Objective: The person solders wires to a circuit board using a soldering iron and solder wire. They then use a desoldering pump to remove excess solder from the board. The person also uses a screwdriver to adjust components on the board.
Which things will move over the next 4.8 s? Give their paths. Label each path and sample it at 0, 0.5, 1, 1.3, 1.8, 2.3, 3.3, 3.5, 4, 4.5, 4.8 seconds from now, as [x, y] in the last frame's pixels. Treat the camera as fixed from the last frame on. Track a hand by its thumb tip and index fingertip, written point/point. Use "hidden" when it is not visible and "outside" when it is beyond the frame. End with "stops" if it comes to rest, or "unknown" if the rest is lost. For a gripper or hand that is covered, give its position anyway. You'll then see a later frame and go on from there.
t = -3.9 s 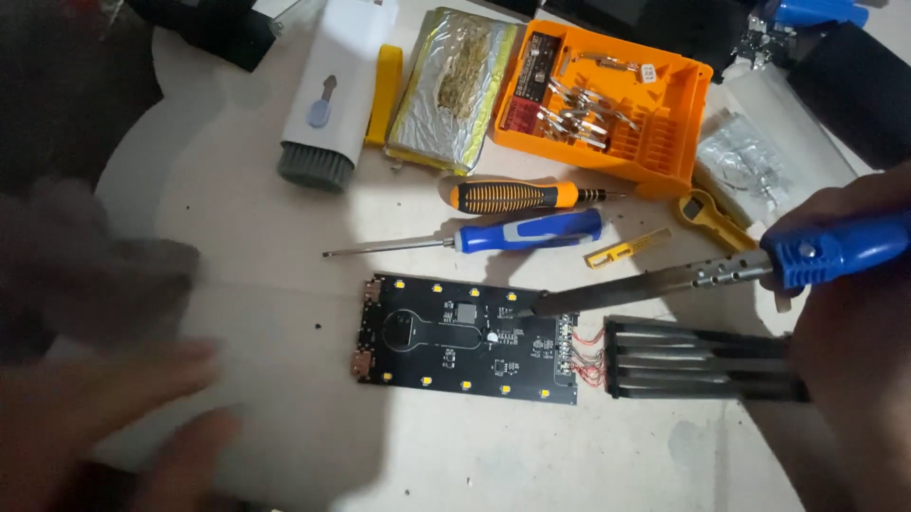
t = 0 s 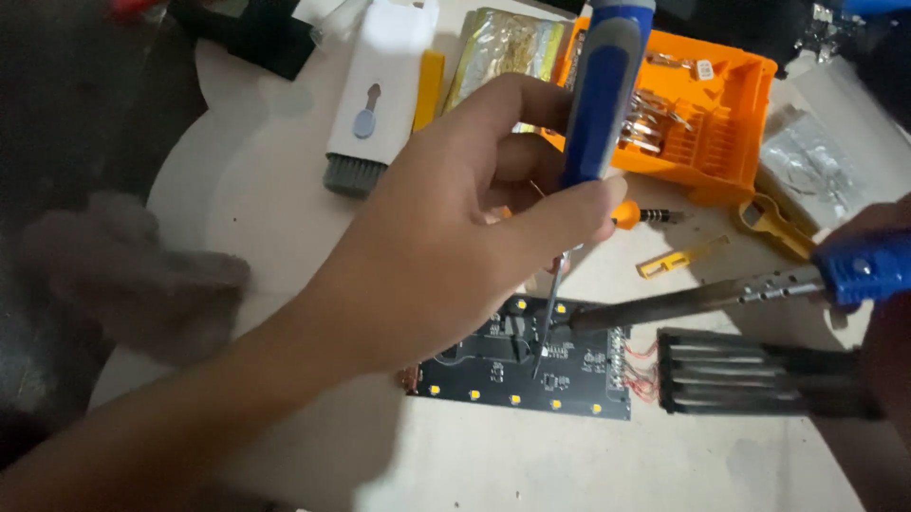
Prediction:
blue-handled soldering iron: hidden [796, 292] [765, 314] [870, 294] [823, 268] [782, 268] [761, 262] [766, 259] [761, 259] [765, 260] [777, 248]
blue and grey screwdriver: [588, 142] [383, 121] [385, 307] [489, 273] [472, 136] [439, 98] [410, 69] stops
black circuit board: [520, 358] [520, 358] [528, 362] [599, 348] [589, 347] stops
black slotted battery holder: [762, 374] [762, 374] [756, 387] [813, 382] [809, 393] stops
left hand: [611, 190]/[596, 133] [430, 9]/[375, 96] [435, 444]/[418, 288] [511, 413]/[496, 265] outside/[522, 125] outside/[477, 136] outside/[483, 96] outside/[496, 98] [491, 4]/[502, 93] [503, 5]/[503, 91] [500, 2]/[494, 89]

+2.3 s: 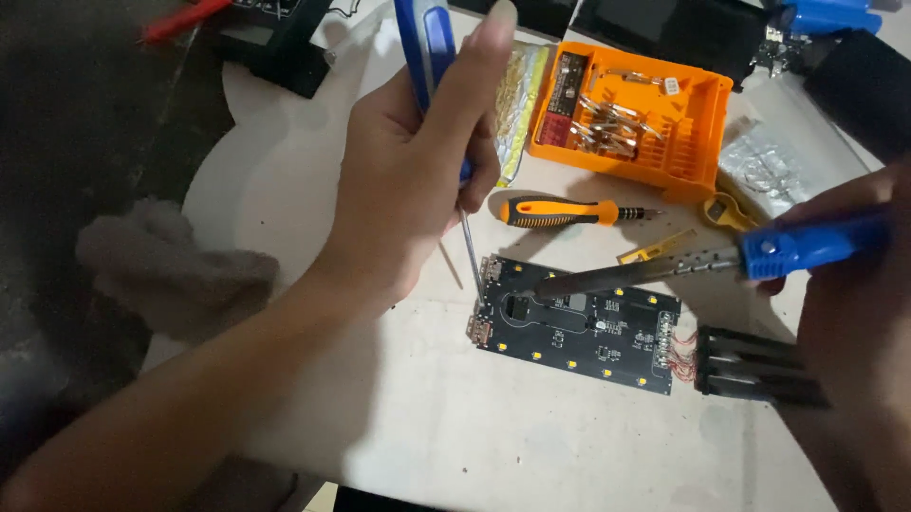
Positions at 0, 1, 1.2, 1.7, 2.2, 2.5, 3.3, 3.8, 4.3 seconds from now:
blue-handled soldering iron: [740, 256] [723, 252] [726, 248] [725, 250] [728, 250] [739, 240] [756, 266] stops
blue and grey screwdriver: [444, 114] [418, 91] [419, 93] [418, 94] [421, 96] [418, 95] [502, 229] [459, 117] [452, 124]
left hand: [501, 43]/[475, 144] [479, 43]/[480, 113] [487, 43]/[490, 114] [486, 48]/[495, 110] [495, 48]/[496, 108] [493, 46]/[488, 107] [510, 258]/[508, 250] [527, 138]/[512, 150] [499, 42]/[495, 137]
right hand: [884, 183]/[813, 208] [877, 165]/[780, 238] [872, 166]/[780, 230] [848, 175]/[792, 224] [851, 172]/[796, 223] [888, 167]/[812, 208] [888, 183]/[835, 211] [862, 181]/[828, 215] [839, 188]/[830, 216]

